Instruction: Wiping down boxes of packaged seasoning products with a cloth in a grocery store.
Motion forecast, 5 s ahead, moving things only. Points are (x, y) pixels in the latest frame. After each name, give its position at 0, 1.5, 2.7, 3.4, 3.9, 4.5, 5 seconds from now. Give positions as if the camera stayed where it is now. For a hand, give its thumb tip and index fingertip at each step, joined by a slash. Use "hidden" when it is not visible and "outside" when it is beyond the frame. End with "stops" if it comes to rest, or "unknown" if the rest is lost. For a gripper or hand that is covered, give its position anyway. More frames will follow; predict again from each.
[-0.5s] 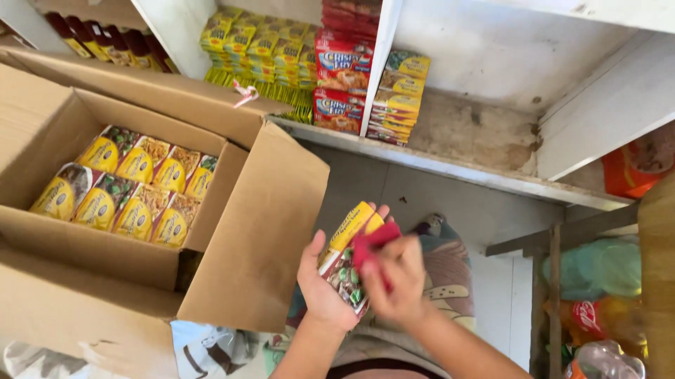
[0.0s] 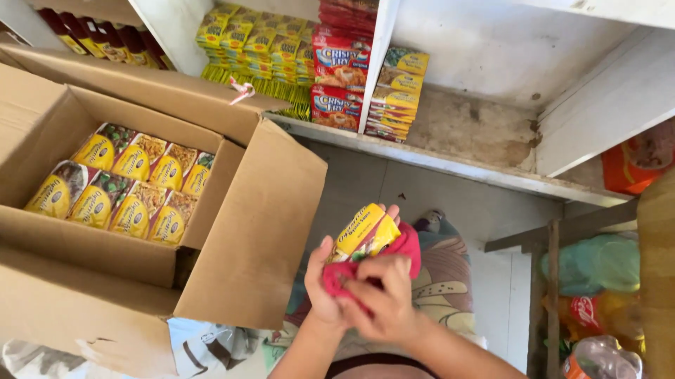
bundle of yellow oyster sauce sachets: (359, 247) (364, 263) (355, 261) (345, 253) (364, 250) (359, 258) (370, 248)
red cloth: (378, 263) (457, 225) (374, 227) (382, 252) (347, 292) (377, 241) (354, 294)
left hand: (325, 236)/(378, 209) (320, 251)/(370, 209) (302, 243)/(371, 218) (280, 231)/(361, 204) (293, 236)/(378, 210) (304, 236)/(382, 214) (301, 218)/(387, 206)
right hand: (347, 289)/(354, 275) (487, 213)/(476, 195) (368, 236)/(368, 220) (382, 262)/(378, 255) (353, 296)/(346, 293) (388, 250)/(378, 238) (366, 299)/(359, 294)

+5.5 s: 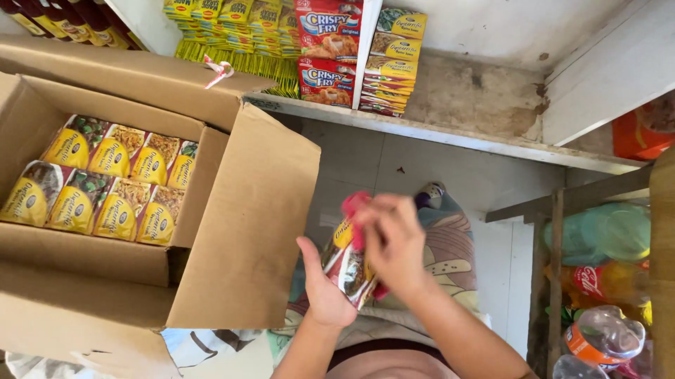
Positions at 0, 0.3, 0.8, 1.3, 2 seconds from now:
bundle of yellow oyster sauce sachets: (349, 261) (349, 240) (350, 257) (356, 267) (352, 265)
red cloth: (360, 219) (363, 276) (429, 243) (401, 267) (375, 247)
left hand: (297, 240)/(368, 218) (274, 227)/(358, 201) (274, 214)/(364, 197) (302, 235)/(381, 209) (310, 226)/(378, 204)
right hand: (365, 228)/(357, 218) (354, 284)/(343, 281) (438, 218)/(427, 221) (407, 251)/(408, 241) (371, 263)/(365, 255)

